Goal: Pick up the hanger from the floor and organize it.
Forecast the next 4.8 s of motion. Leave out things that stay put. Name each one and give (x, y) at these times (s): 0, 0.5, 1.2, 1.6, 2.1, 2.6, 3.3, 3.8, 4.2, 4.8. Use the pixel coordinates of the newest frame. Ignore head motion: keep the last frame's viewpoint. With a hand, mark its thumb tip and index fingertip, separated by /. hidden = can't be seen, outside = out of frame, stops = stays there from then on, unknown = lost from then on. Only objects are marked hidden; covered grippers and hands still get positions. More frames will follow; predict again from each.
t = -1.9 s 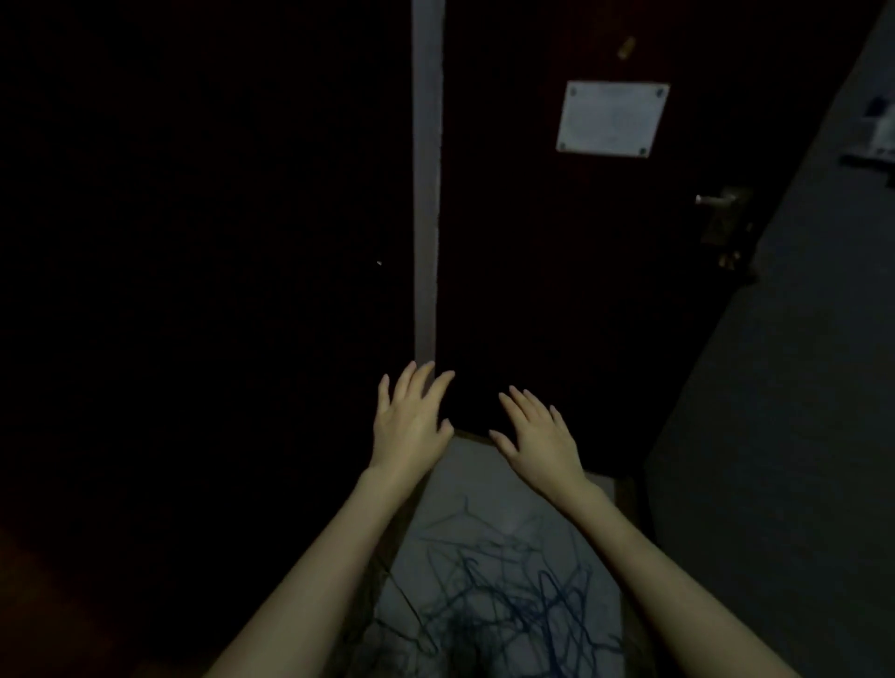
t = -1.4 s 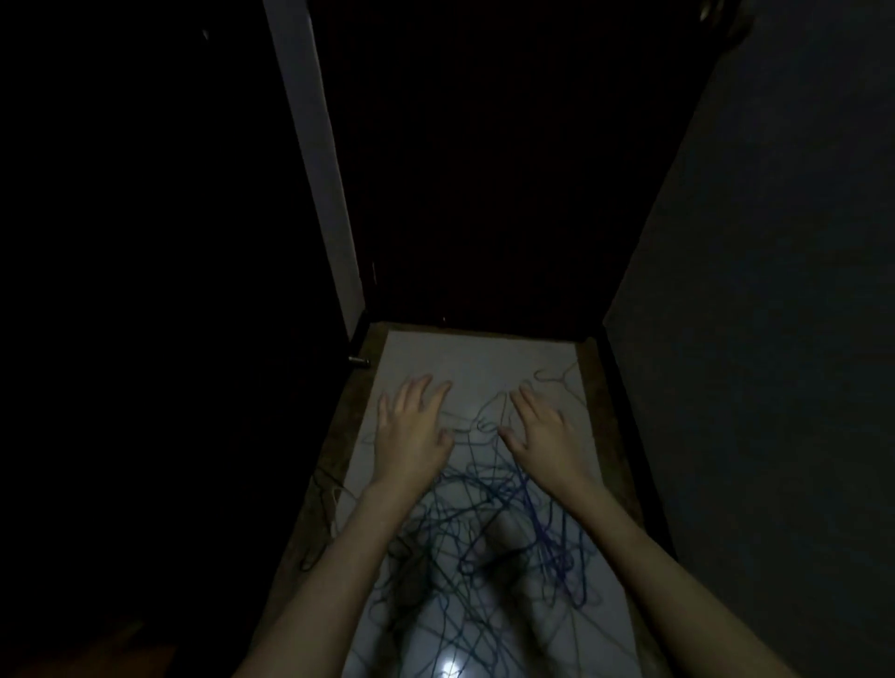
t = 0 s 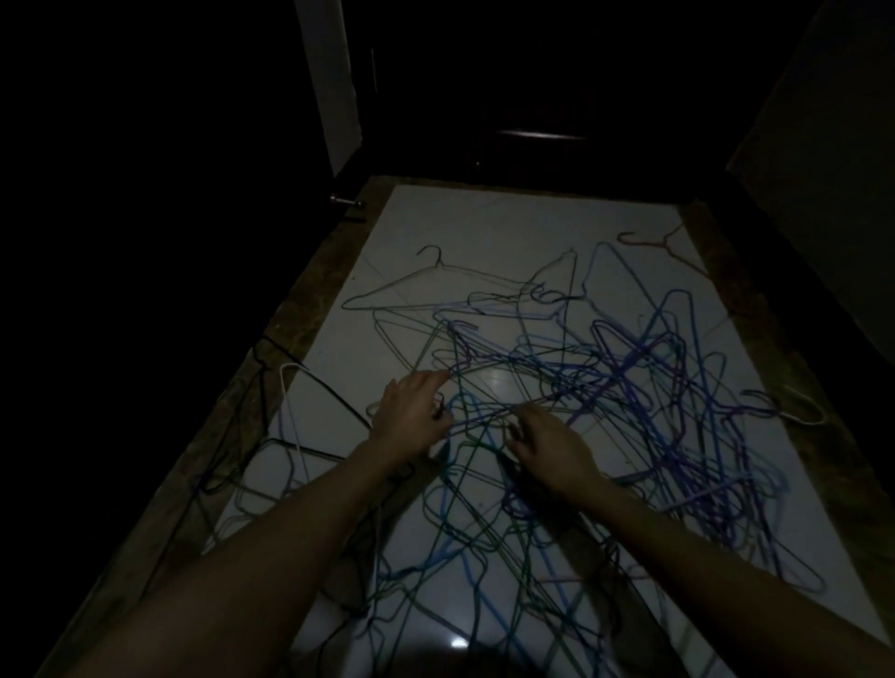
purple hanger: hidden (459, 414) (439, 417) (453, 414) (433, 428) (403, 454) (398, 447) (474, 463) (477, 479) (477, 496)
lavender hanger: hidden hidden hidden hidden hidden hidden hidden (665, 593) (662, 601) (687, 591)
left hand: (452, 409)/(448, 365) (391, 466)/(391, 413) (387, 429)/(383, 415) (404, 421)/(406, 415) (349, 427)/(363, 428) (323, 445)/(342, 447) (426, 392)/(445, 397) (508, 382)/(520, 385) (516, 404)/(528, 399) (517, 415)/(531, 412)
right hand: (505, 437)/(514, 402) (440, 457)/(445, 415) (417, 458)/(417, 438) (455, 436)/(454, 414) (464, 426)/(478, 387) (455, 418)/(453, 406) (472, 412)/(467, 389) (629, 532)/(629, 499) (599, 524)/(618, 528) (637, 500)/(633, 493)

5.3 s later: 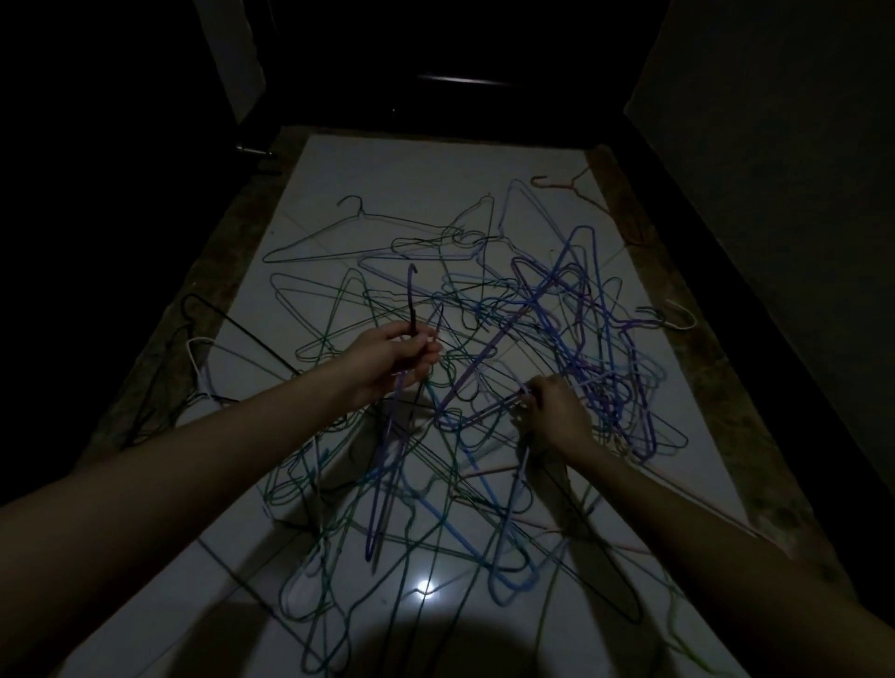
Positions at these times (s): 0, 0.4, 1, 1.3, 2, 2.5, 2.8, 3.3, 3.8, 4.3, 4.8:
purple hanger: (400, 417) (405, 410) (388, 416) (407, 415) (369, 421) (309, 436) (273, 436) (296, 449) (368, 456) (416, 430) (459, 390)
lavender hanger: (552, 454) (535, 421) (540, 424) (552, 428) (377, 423) (318, 438) (279, 439) (303, 452) (380, 457) (427, 431) (475, 390)
green hanger: hidden hidden hidden hidden hidden (409, 574) (391, 563) (403, 493) (399, 456) (439, 433) (480, 394)
blue plastic hanger: hidden hidden hidden hidden hidden hidden hidden hidden (555, 357) (555, 357) (571, 344)
left hand: (426, 340)/(437, 334) (429, 328)/(439, 325) (420, 334)/(440, 327) (445, 334)/(462, 330) (390, 331)/(400, 314) (335, 350)/(346, 334) (302, 348)/(313, 332) (327, 356)/(334, 342) (400, 368)/(410, 337) (437, 350)/(444, 340) (475, 316)/(484, 310)
right hand: (529, 395)/(523, 397) (537, 357)/(532, 342) (531, 350)/(530, 338) (542, 337)/(538, 325) (442, 358)/(439, 343) (397, 509)/(404, 492) (409, 485)/(408, 489) (404, 377)/(401, 376) (409, 347)/(411, 341) (483, 359)/(484, 357) (561, 373)/(564, 362)

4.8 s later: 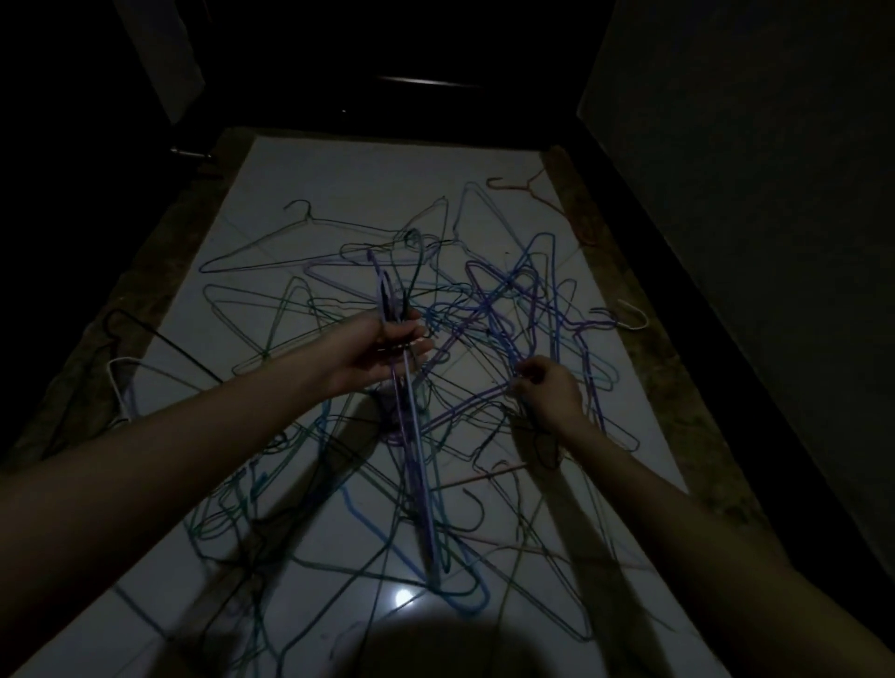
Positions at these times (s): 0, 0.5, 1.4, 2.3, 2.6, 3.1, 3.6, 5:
purple hanger: (399, 405) (403, 401) (380, 419) (374, 386) (369, 373) (353, 379) (394, 411) (347, 409)
lavender hanger: (413, 405) (412, 400) (392, 419) (386, 386) (384, 368) (372, 377) (405, 413) (358, 406)
green hanger: (421, 408) (423, 403) (401, 421) (396, 388) (395, 373) (380, 387) (413, 421) (368, 413)
blue plastic hanger: (520, 350) (528, 352) (525, 339) (481, 303) (430, 342) (390, 378) (425, 414) (377, 407)
thin gray hanger: hidden hidden hidden hidden hidden hidden (524, 398) (523, 375)
left hand: (413, 326)/(422, 319) (421, 325)/(427, 314) (406, 340)/(411, 332) (379, 305)/(387, 296) (365, 291)/(374, 279) (369, 309)/(361, 283) (415, 343)/(417, 323) (365, 335)/(369, 313)
right hand: (511, 380)/(516, 368) (511, 382)/(511, 375) (520, 391)/(514, 381) (492, 339)/(487, 328) (463, 361)/(453, 348) (446, 414)/(431, 402) (501, 472)/(493, 455) (524, 396)/(514, 390)

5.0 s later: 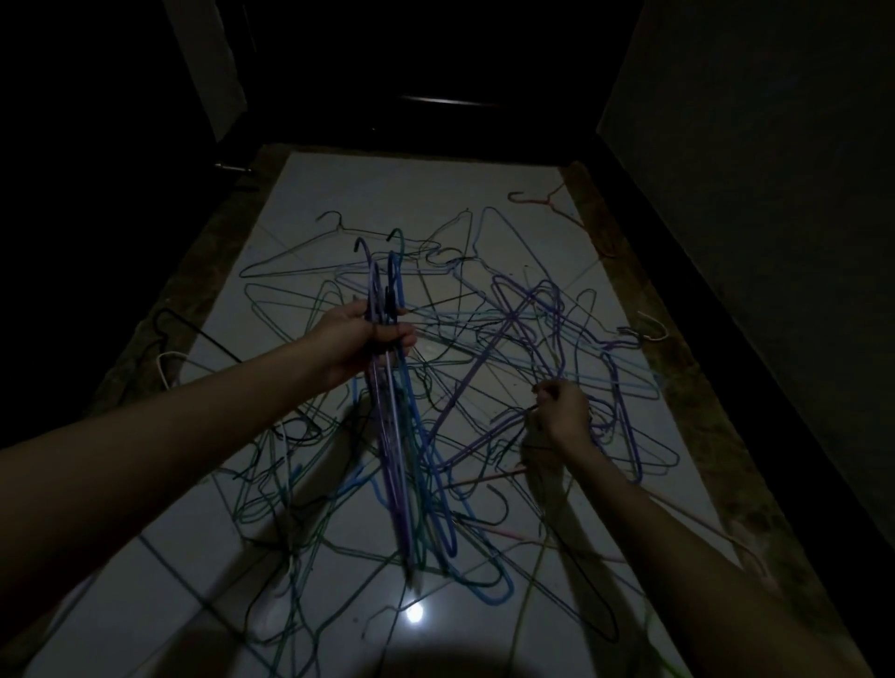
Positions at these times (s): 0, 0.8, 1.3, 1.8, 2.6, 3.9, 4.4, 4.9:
purple hanger: (383, 401) (368, 374) (380, 356) (377, 353) (179, 409) (142, 440) (135, 444) (161, 443)
lavender hanger: (393, 398) (378, 370) (393, 353) (392, 350) (189, 402) (154, 431) (148, 437) (173, 435)
green hanger: (403, 405) hidden hidden hidden (206, 414) (167, 446) (159, 451) (185, 449)
blue plastic hanger: (413, 398) (397, 362) (414, 352) (411, 348) (217, 395) (177, 427) (171, 431) (196, 430)
thin gray hanger: (545, 377) (514, 329) (439, 324) (411, 345) (211, 392) hidden hidden hidden
white hanger: (245, 440) (245, 440) (245, 440) (245, 440) (245, 440) (252, 462) (253, 459) (258, 453)
left hand: (401, 333)/(405, 312) (370, 308)/(362, 292) (369, 294)/(376, 276) (377, 282)/(376, 264) (181, 317)/(181, 300) (166, 353)/(173, 337) (165, 356)/(165, 343) (192, 355)/(190, 343)
right hand: (546, 398)/(536, 392) (553, 339)/(540, 333) (520, 352)/(505, 341) (484, 386)/(468, 375) (318, 418)/(316, 407) (278, 422)/(279, 424) (271, 415)/(272, 408) (310, 396)/(310, 391)

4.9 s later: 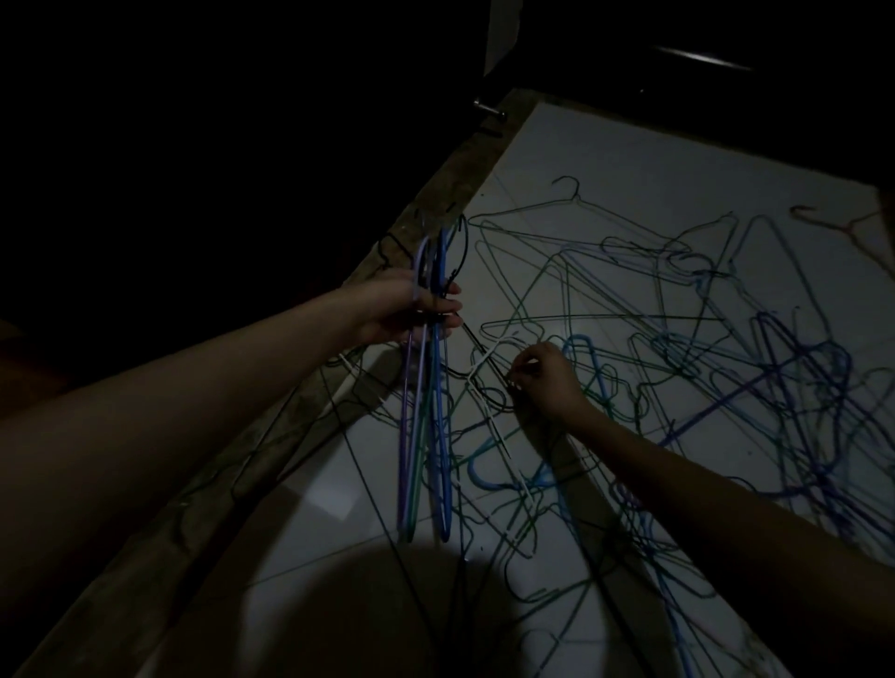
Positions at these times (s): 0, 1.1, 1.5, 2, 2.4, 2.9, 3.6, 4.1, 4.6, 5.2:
purple hanger: (410, 380) (420, 384) (412, 383) (409, 345) (410, 302) (434, 331) (381, 357) (381, 363) (402, 367) (456, 353)
lavender hanger: (421, 377) (430, 381) (421, 380) (420, 342) (423, 297) (443, 328) (395, 354) (394, 359) (417, 364) (468, 350)
green hanger: (427, 394) (435, 395) (427, 394) (427, 361) (434, 319) (459, 343) (406, 370) (404, 374) (429, 379) hidden
blue plastic hanger: (441, 380) (449, 384) (441, 383) (445, 345) (454, 303) (458, 330) (409, 358) (408, 362) (429, 368) (485, 350)
white hanger: (452, 408) (458, 409) (453, 408) (457, 384) (493, 336) (540, 318) (508, 364) (516, 359) (558, 325) (540, 356)
left hand: (459, 306)/(462, 294) (465, 314)/(472, 301) (456, 313)/(463, 299) (457, 259)/(464, 246) (458, 195)/(471, 179) (470, 230)/(482, 216) (423, 270)/(434, 259) (426, 276)/(435, 265) (445, 279)/(456, 268) (481, 265)/(490, 238)
right hand: (518, 375)/(517, 368) (521, 379)/(541, 354) (525, 356)/(527, 349) (538, 331)/(543, 315) (558, 272)/(578, 264) (631, 246)/(649, 232) (556, 295)/(566, 283) (574, 283)/(585, 271) (621, 228)/(633, 214) (545, 226)/(550, 214)

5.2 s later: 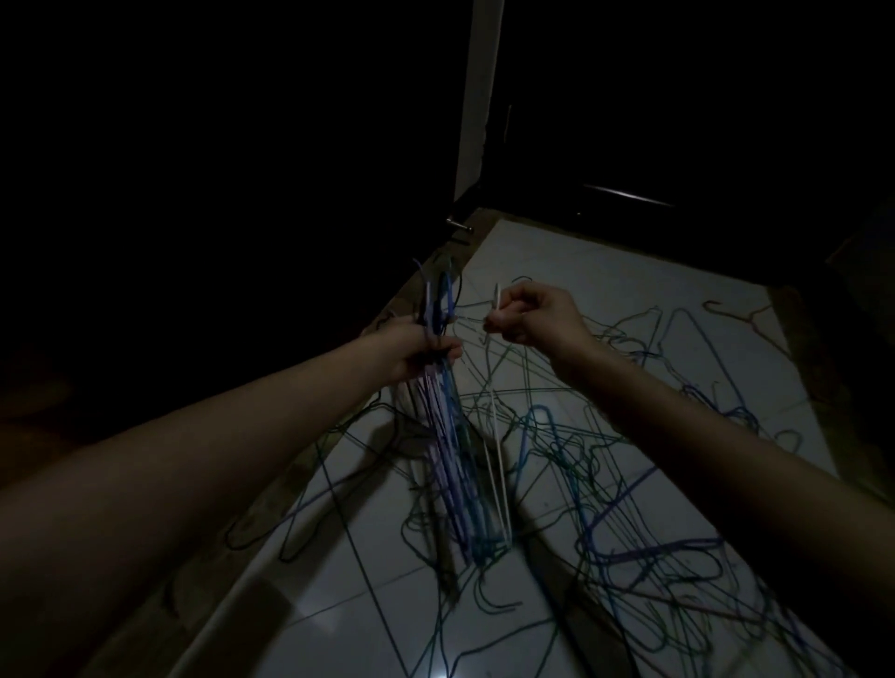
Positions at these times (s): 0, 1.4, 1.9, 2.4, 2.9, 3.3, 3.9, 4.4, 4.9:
blue plastic hanger: (456, 412) (550, 439) (599, 450) (679, 486) (673, 487) (635, 463) (580, 434) (567, 424) (565, 427)
white hanger: (492, 408) (575, 433) (614, 449) (695, 480) (689, 484) (653, 466) (597, 427) (584, 416) (585, 418)
dark violet hanger: hidden (812, 538) (812, 538) (817, 528) (828, 533) (791, 485) (648, 417) (591, 402) (585, 408)
left hand: (451, 346)/(457, 326) (562, 380)/(562, 366) (615, 390)/(612, 376) (697, 422)/(701, 410) (693, 426)/(699, 410) (662, 406)/(676, 387) (588, 385)/(610, 350) (578, 374)/(592, 344) (590, 361)/(588, 344)
right hand: (495, 318)/(497, 310) (615, 355)/(624, 347) (741, 526)/(742, 515) (791, 583)/(799, 554) (823, 559)/(815, 540) (818, 481)/(815, 462) (709, 336)/(709, 326) (656, 304)/(657, 291) (654, 308)/(650, 305)

